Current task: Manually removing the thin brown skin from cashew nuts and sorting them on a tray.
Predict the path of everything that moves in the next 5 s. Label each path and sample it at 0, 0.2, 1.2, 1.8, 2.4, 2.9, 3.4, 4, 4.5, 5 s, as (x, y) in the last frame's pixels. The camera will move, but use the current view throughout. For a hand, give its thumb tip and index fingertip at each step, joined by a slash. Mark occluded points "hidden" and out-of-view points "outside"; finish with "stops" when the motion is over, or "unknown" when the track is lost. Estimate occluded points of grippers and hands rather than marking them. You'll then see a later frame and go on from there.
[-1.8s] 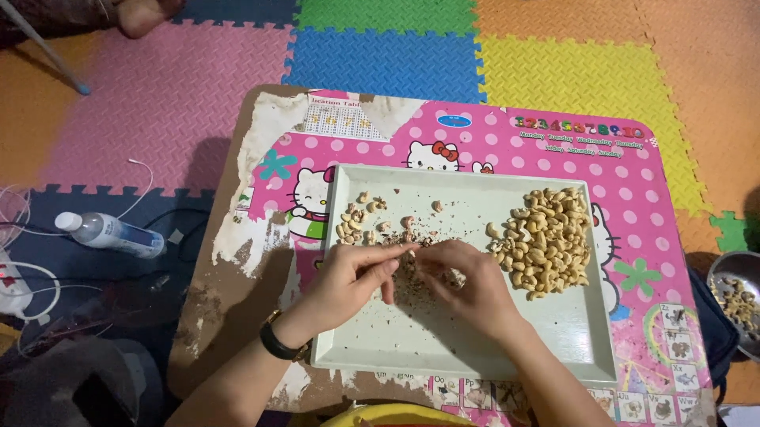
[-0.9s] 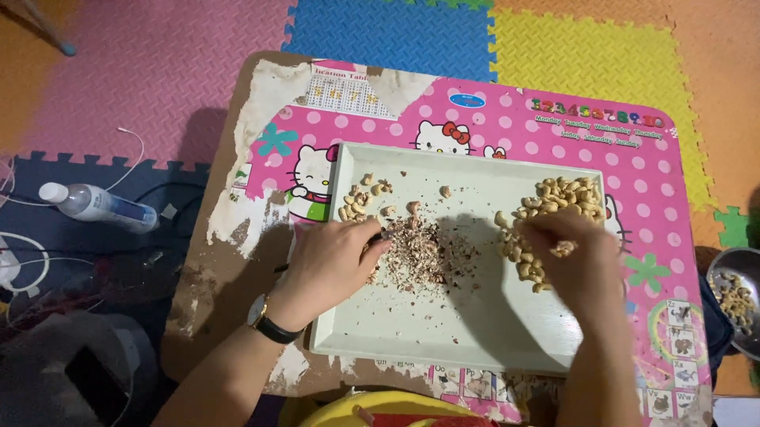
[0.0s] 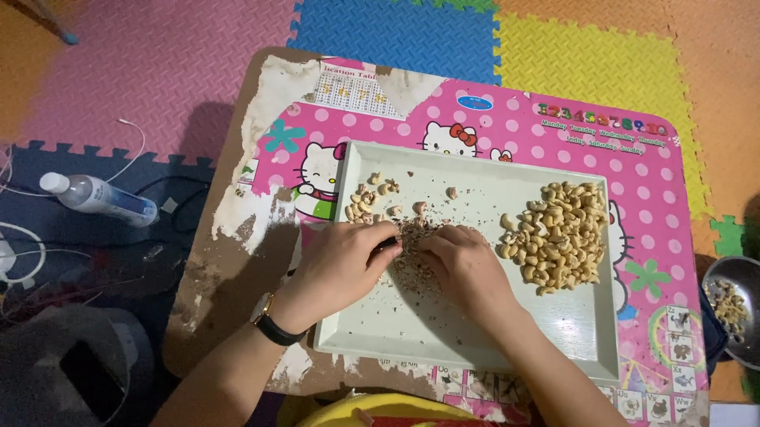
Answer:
small dark-handled peeling knife: (387, 243) (387, 245) (400, 264) (406, 269) (382, 250) (377, 244) (370, 242) (384, 226) (401, 251) hidden
left hand: (390, 248)/(399, 240) (391, 250)/(402, 241) (412, 266)/(423, 256) (416, 270)/(431, 256) (404, 250)/(417, 227) (395, 241)/(406, 228) (391, 237)/(401, 229) (371, 221)/(389, 218) (417, 254)/(432, 224) (429, 271)/(450, 240)
right hand: (426, 256)/(423, 249) (432, 259)/(430, 249) (431, 279)/(426, 261) (430, 272)/(422, 260) (590, 243)/(586, 221) (427, 213)/(414, 207) (411, 220)/(406, 216) (406, 229)/(396, 220) (450, 247)/(441, 229) (453, 251)/(437, 250)

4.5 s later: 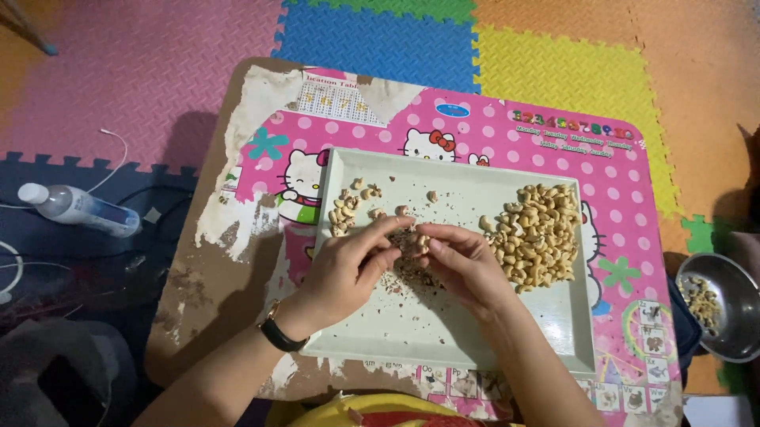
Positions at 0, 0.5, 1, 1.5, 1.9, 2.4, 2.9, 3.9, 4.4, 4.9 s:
cashew nut: (422, 242) (425, 255) (424, 258) (423, 261) (423, 261) (421, 264) (421, 264) (418, 243) stops
left hand: (397, 249)/(412, 220) (409, 265)/(429, 235) (414, 263)/(432, 242) (403, 258)/(427, 243) (409, 267)/(429, 245) (410, 277)/(435, 247) (407, 266)/(427, 246) (405, 256)/(421, 228) (403, 252)/(421, 225) (397, 247)/(417, 223)
right hand: (431, 245)/(422, 228) (434, 248)/(419, 248) (435, 247)/(423, 250) (434, 249)/(419, 259) (434, 251)/(417, 256) (428, 256)/(420, 255) (430, 253)/(419, 259) (425, 256)/(426, 236) (416, 259)/(426, 235) (423, 252)/(421, 233)

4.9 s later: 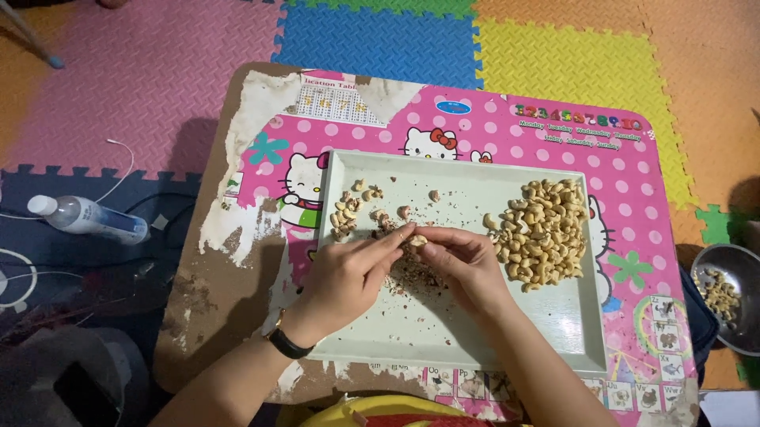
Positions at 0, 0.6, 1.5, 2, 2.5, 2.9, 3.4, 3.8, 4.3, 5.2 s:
cashew nut: (418, 241) (422, 242) (421, 243) (420, 242) (424, 243) (422, 245) (422, 248) (423, 253) stops
left hand: (395, 247)/(415, 221) (399, 255)/(417, 231) (402, 257)/(418, 236) (401, 255)/(415, 238) (404, 259)/(421, 237) (399, 255)/(417, 239) (402, 260)/(422, 240) (405, 262)/(424, 244) (408, 263)/(426, 244) (400, 263)/(418, 249)

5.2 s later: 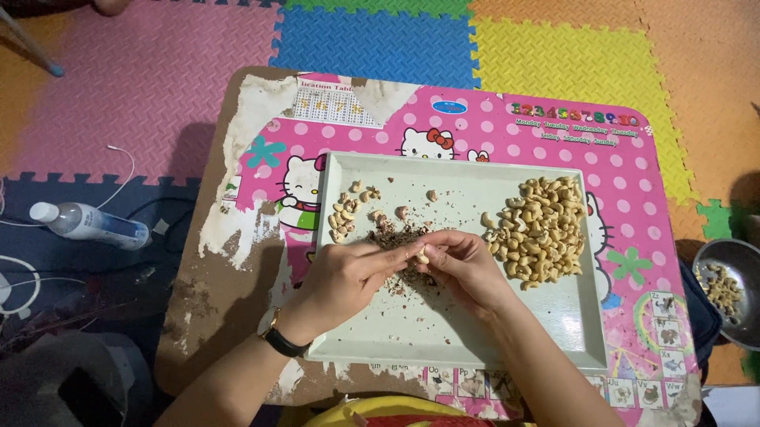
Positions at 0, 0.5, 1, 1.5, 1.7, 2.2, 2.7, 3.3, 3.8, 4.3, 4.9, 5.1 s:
cashew nut: (422, 256) (416, 251) (419, 259) (419, 259) (416, 255) (419, 259) (417, 259) (418, 241) (416, 245) (414, 248) stops
left hand: (399, 263)/(416, 249) (402, 266)/(421, 238) (401, 269)/(420, 244) (397, 259)/(417, 247) (399, 258)/(417, 242) (400, 270)/(422, 245) (396, 256)/(420, 240) (401, 258)/(417, 231) (404, 258)/(422, 222) (396, 252)/(417, 226) stops
right hand: (426, 246)/(417, 244) (425, 249)/(418, 240) (424, 247)/(418, 241) (425, 245)/(417, 245) (424, 247)/(417, 243) (427, 250)/(422, 245) (426, 245)/(422, 251) (422, 252)/(424, 233) (416, 263)/(424, 238) stops

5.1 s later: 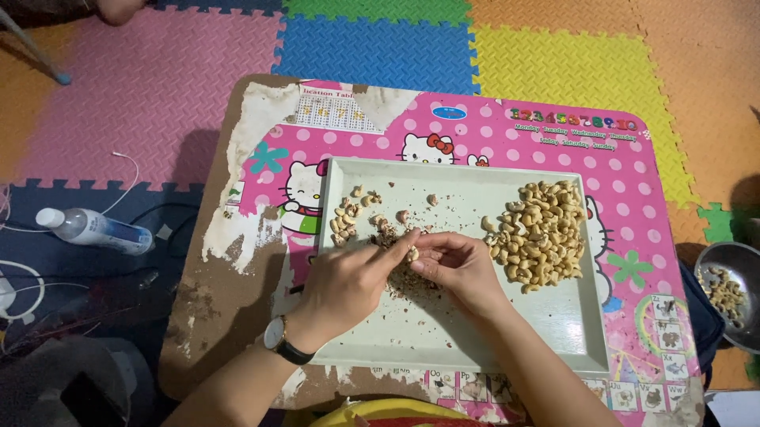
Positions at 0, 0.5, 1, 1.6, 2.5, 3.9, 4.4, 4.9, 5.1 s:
small dark-handled peeling knife: hidden (393, 253) (395, 253) (396, 257) hidden hidden (384, 239) (338, 223) (334, 222)
cashew nut: (412, 253) (411, 249) (410, 252) (411, 254) (416, 249) (414, 251) (417, 238) hidden hidden
left hand: (393, 254)/(415, 232) (397, 262)/(396, 252) (396, 260)/(393, 254) (397, 262)/(391, 291) (404, 257)/(421, 227) (401, 254)/(418, 225) (384, 245)/(389, 247) (352, 225)/(351, 214) (350, 220)/(352, 216)
right hand: (412, 270)/(416, 244) (412, 264)/(414, 241) (412, 268)/(412, 243) (418, 271)/(416, 248) (416, 268)/(418, 241) (415, 268)/(419, 243) (423, 249)/(418, 231) (551, 256)/(555, 234) (464, 229)/(454, 212)

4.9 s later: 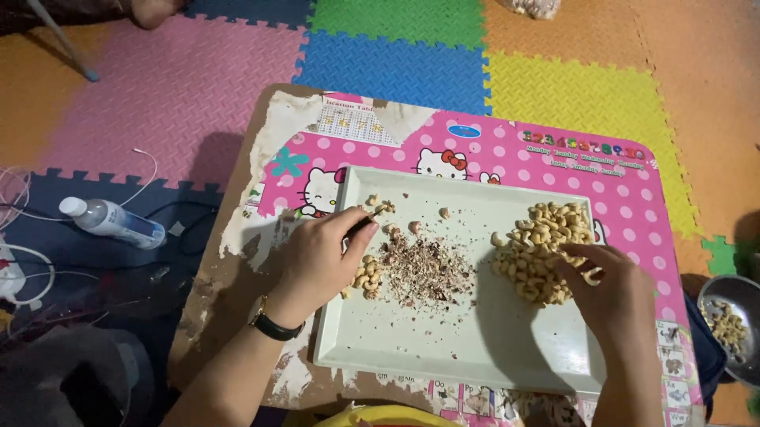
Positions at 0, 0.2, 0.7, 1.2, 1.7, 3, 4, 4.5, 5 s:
small dark-handled peeling knife: (359, 225) (356, 224) (352, 230) hidden hidden hidden hidden hidden (389, 248)
cashew nut: (372, 199) (372, 199) (393, 220) (415, 241) (426, 252) (421, 260) (422, 258) (422, 260) hidden
left hand: (372, 228)/(371, 218) (372, 223)/(373, 220) (374, 223)/(373, 226) (386, 238)/(405, 226) (412, 259)/(430, 241) (402, 260)/(428, 241) (411, 265)/(433, 244) (402, 257)/(430, 239) (399, 249)/(400, 244)
right hand: (560, 270)/(566, 248) (478, 238)/(470, 221) (372, 206)/(371, 193) (427, 244)/(418, 233) (439, 255)/(429, 249) (434, 259)/(427, 259) (434, 258)/(429, 257) (432, 258)/(423, 254) (429, 275)/(417, 267)

